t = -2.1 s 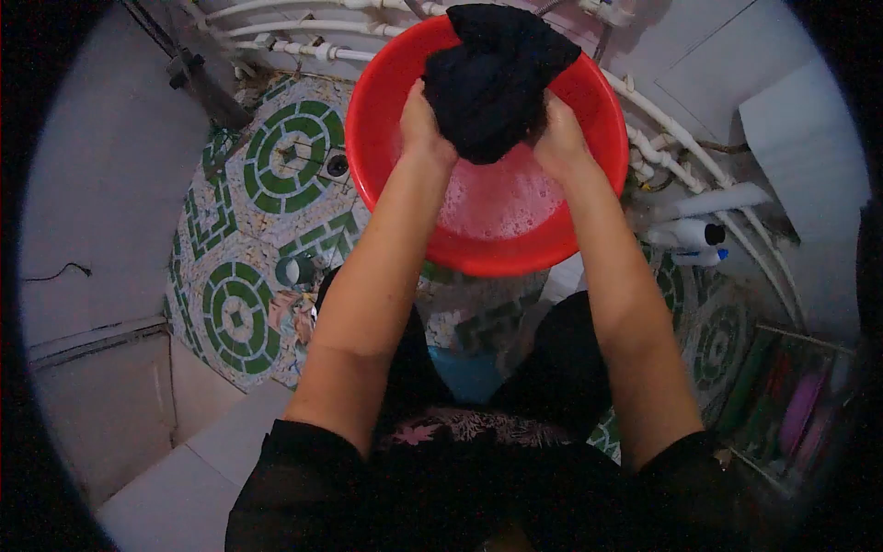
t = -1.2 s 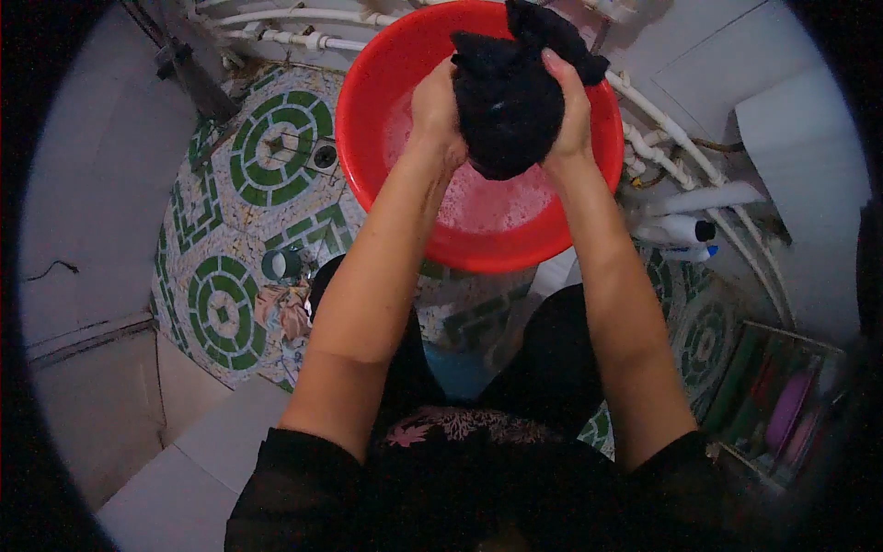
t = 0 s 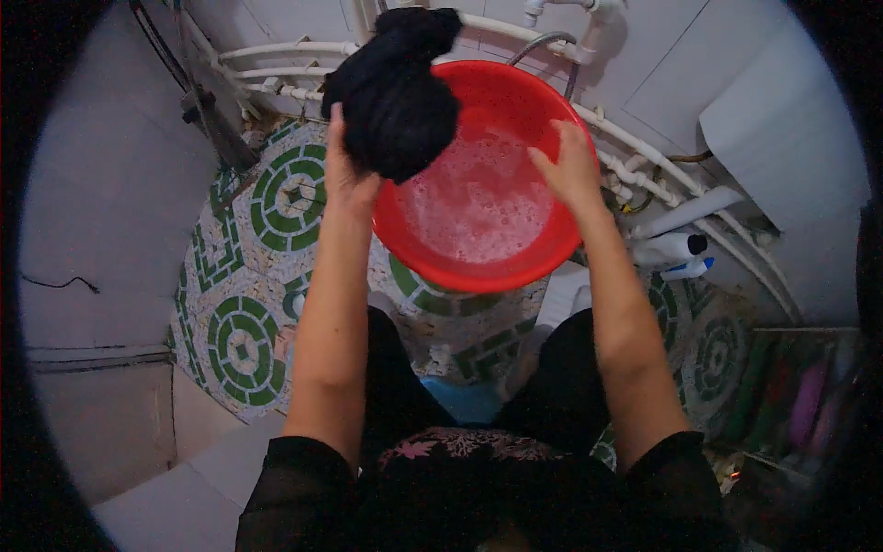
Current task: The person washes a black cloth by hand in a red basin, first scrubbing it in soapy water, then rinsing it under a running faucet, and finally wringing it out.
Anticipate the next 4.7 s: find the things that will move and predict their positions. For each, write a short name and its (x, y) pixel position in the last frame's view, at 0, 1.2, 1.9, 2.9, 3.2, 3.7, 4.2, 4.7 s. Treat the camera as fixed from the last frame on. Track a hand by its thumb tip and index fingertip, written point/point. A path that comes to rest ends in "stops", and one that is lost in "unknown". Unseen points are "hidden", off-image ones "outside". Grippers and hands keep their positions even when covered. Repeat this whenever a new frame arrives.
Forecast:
black cloth: (392, 99) (415, 95) (585, 160) (462, 128) (454, 125) (455, 118) (448, 128) (455, 135)
red plastic basin: (477, 177) (555, 194) (618, 312) (631, 388) (628, 384) (650, 373) (630, 375) (637, 366)
left hand: (333, 112)/(353, 94) (346, 100)/(387, 80) (530, 125)/(554, 132) (413, 109)/(445, 101) (413, 106)/(440, 101) (410, 113)/(435, 111) (407, 112)/(434, 111) (416, 113)/(438, 112)
right hand: (533, 149)/(556, 121) (674, 202)/(662, 197) (656, 393)/(650, 374) (670, 406)/(673, 407) (655, 421)/(660, 416) (648, 431)/(655, 423) (663, 403)/(667, 401) (675, 361)/(681, 359)

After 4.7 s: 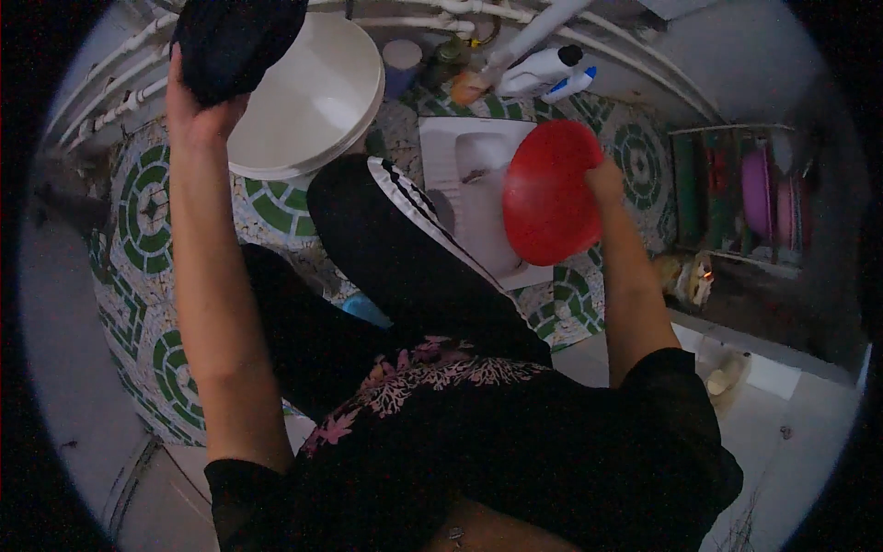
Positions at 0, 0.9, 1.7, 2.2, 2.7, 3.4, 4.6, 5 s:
black cloth: (235, 41) (231, 52) (199, 26) (155, 33) (290, 55) (310, 104) stops
red plastic basin: (555, 192) (537, 180) (510, 86) (310, 52) (272, 64) (272, 64) (297, 72) (301, 70)
left hand: (184, 46)/(211, 32) (188, 49)/(212, 29) (149, 57)/(181, 21) (110, 82)/(148, 36) (274, 60)/(240, 41) (300, 91)/(296, 72) (307, 86)/(276, 73) (296, 60)/(284, 58)
right hand: (595, 175)/(600, 171) (577, 154)/(580, 139) (619, 126)/(604, 120) outside outside unknown

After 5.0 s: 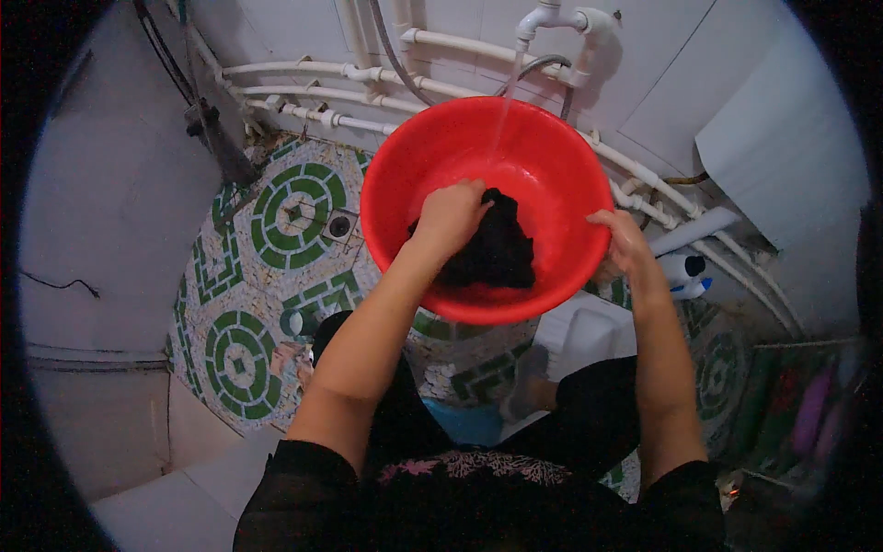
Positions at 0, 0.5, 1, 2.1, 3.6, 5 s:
left hand: (488, 205)/(478, 196) (486, 209)/(478, 199) (485, 216)/(475, 197) (482, 224)/(474, 204) stops
right hand: (590, 214)/(579, 209) (586, 209)/(588, 206) (511, 259)/(512, 206) (491, 263)/(489, 196) unknown

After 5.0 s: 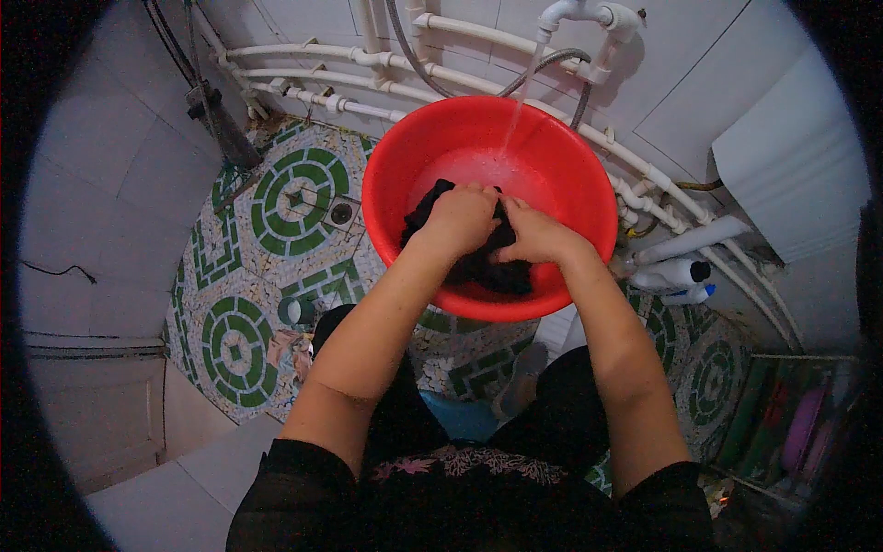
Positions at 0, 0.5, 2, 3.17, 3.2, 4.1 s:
black cloth: (480, 248) hidden (481, 249) (484, 249) (485, 248) (499, 229)

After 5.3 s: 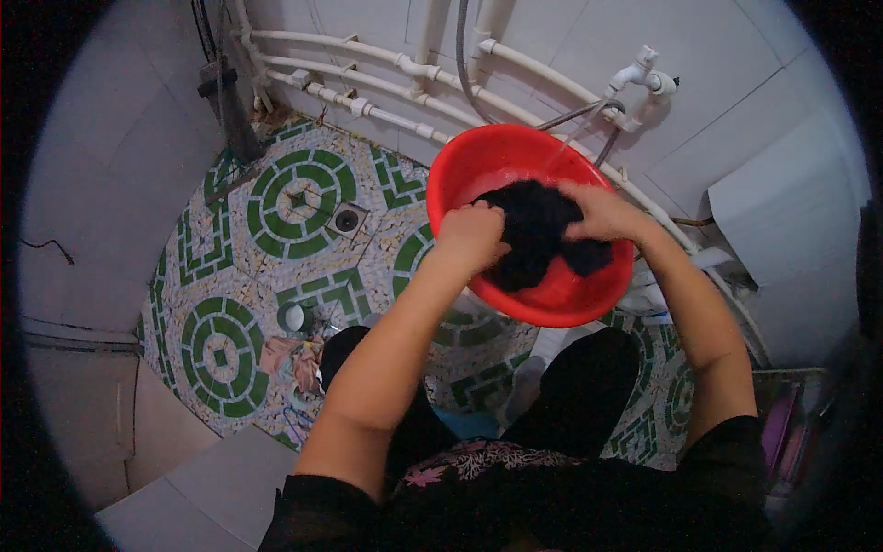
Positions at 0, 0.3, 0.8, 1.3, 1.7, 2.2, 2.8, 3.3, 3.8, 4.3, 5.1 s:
black cloth: (534, 232) (526, 249) (507, 228) (528, 247) (519, 247) (503, 210) (504, 247) (512, 216) (530, 242) (496, 247) (512, 252)
left hand: (497, 251)/(493, 224) (498, 255)/(492, 232) (458, 189)/(451, 167) (448, 179)/(429, 166) (443, 190)/(432, 173) stops
right hand: (564, 233)/(557, 198) (493, 221)/(507, 192) (508, 186)/(513, 174) (533, 219)/(531, 172) (476, 214)/(492, 184) (519, 164)/(512, 164) (491, 243)/(492, 216) (521, 166)/(524, 169) (541, 202)/(549, 175) (485, 206)/(500, 177) (487, 247)/(490, 204)

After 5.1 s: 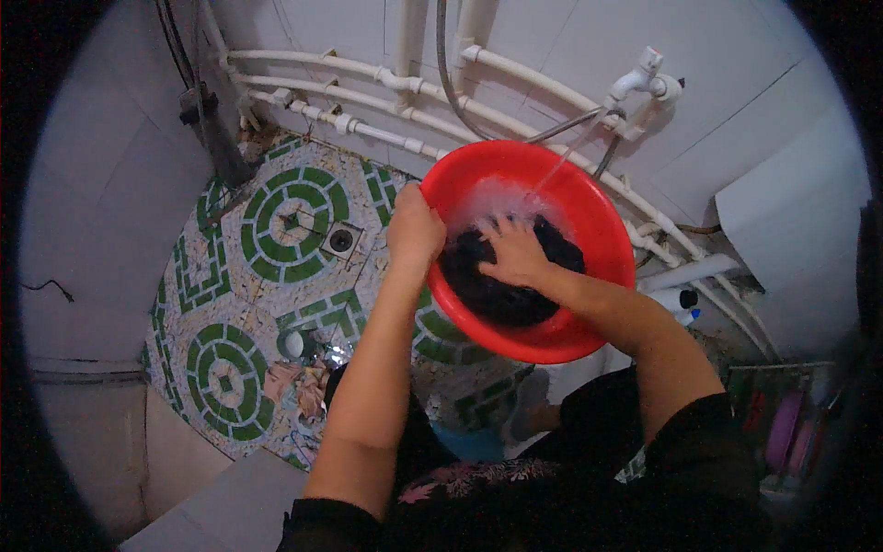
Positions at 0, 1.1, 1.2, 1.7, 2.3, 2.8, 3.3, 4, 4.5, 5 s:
black cloth: (508, 272) (516, 254) (519, 261) (502, 256) (530, 266) (505, 261) (516, 250) (516, 250) (518, 256) (498, 224)
right hand: (481, 268)/(482, 222) (495, 248)/(493, 198) (482, 244)/(482, 210) (487, 198)/(490, 206) (535, 217)/(535, 195) (476, 201)/(483, 194) (570, 141)/(573, 129) (605, 29)/(617, 31) (478, 245)/(483, 215) (513, 178)/(512, 176)

